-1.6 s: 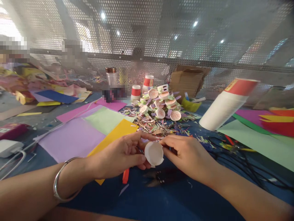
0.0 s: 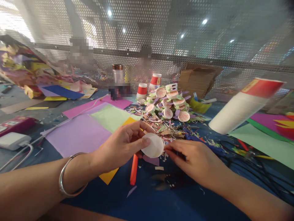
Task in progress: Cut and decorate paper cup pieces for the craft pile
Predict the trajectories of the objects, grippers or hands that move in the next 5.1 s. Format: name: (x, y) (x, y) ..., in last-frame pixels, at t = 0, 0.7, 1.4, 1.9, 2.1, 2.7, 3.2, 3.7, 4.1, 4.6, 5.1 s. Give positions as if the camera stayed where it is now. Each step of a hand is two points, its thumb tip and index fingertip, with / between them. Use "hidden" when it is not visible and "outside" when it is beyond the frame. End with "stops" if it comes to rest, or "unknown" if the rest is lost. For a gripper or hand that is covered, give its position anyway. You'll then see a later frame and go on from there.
white paper cup base with rim: (154, 146) (146, 135) (145, 140) (149, 141) (147, 128) (142, 128) (157, 148) (153, 146) (155, 148) stops
flat white paper circle: (151, 145) (141, 136) (158, 153) (158, 153) (157, 152) (159, 145) (160, 155) (157, 151) (157, 151) (158, 149) (155, 141)
left hand: (154, 137)/(154, 134) (145, 126)/(143, 127) (142, 145)/(144, 130) (143, 142)/(149, 142) (144, 131)/(138, 134) (143, 130)/(143, 123) (158, 160)/(164, 146) (152, 157)/(163, 141) (151, 158)/(164, 138) (159, 157)/(163, 138) (158, 151)/(157, 136)
right hand: (168, 150)/(165, 155) (169, 156)/(167, 161) (171, 156)/(168, 159) (167, 155)/(165, 157) (167, 155)/(165, 159) (171, 156)/(167, 160) (170, 167)/(164, 168) (169, 150)/(166, 145) (169, 147)/(166, 146) (169, 146)/(168, 140) (164, 153)/(165, 143)

